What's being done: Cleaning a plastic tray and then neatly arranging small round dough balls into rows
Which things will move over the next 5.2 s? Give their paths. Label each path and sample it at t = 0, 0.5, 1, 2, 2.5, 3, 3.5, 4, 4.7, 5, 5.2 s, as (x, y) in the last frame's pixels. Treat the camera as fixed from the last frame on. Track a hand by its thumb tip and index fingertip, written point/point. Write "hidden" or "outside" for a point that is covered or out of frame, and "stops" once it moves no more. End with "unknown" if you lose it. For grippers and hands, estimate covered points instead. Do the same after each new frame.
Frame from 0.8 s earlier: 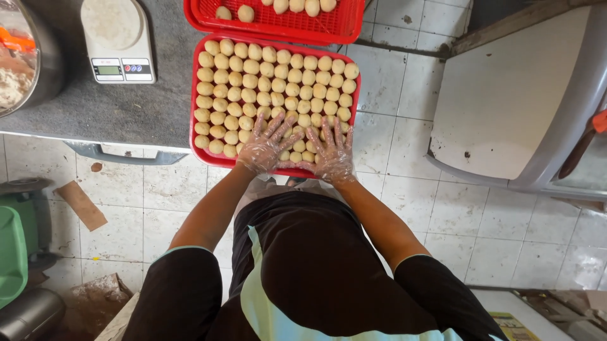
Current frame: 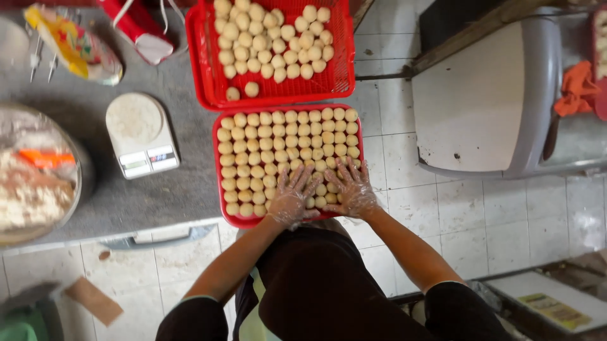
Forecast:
small handful of dough balls: (251, 89) (252, 93) hidden hidden (253, 78) (234, 206) (237, 207) (238, 211) (250, 203) stops
handful of dough balls: (293, 71) (293, 71) (289, 67) (313, 76) (336, 103) (287, 201) (250, 218) (250, 213) (260, 215) stops
left hand: (320, 215)/(322, 177) (263, 109)/(250, 87) (260, 80)/(254, 51) (263, 78)/(258, 62) (267, 76)/(252, 66) (239, 212)/(228, 199) (234, 224)/(228, 217) (232, 226)/(222, 216) (248, 223)/(237, 211) (244, 229)/(241, 217) (247, 228)/(249, 219)
right hand: (321, 208)/(322, 171) (301, 122)/(308, 106) (278, 72)/(289, 24) (296, 41)/(303, 25) (331, 97)/(333, 87) (275, 210)/(279, 192) (236, 233)/(237, 215) (239, 227)/(237, 219) (252, 227)/(253, 213) (252, 227)/(260, 218) (250, 228)/(260, 222)

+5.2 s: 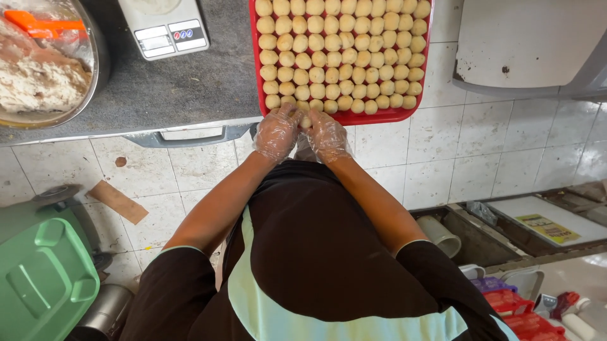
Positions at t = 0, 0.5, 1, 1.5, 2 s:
handful of dough balls: (305, 121) (322, 126) (322, 123) (322, 117) (327, 116)
left hand: (298, 128)/(300, 117) (311, 126)/(307, 121) (307, 127)/(307, 116) (314, 120)/(308, 119) (316, 121)/(313, 115)
right hand: (301, 127)/(310, 122) (306, 129)/(314, 121) (307, 131)/(311, 118) (313, 122)/(320, 110) (315, 119)/(319, 112)

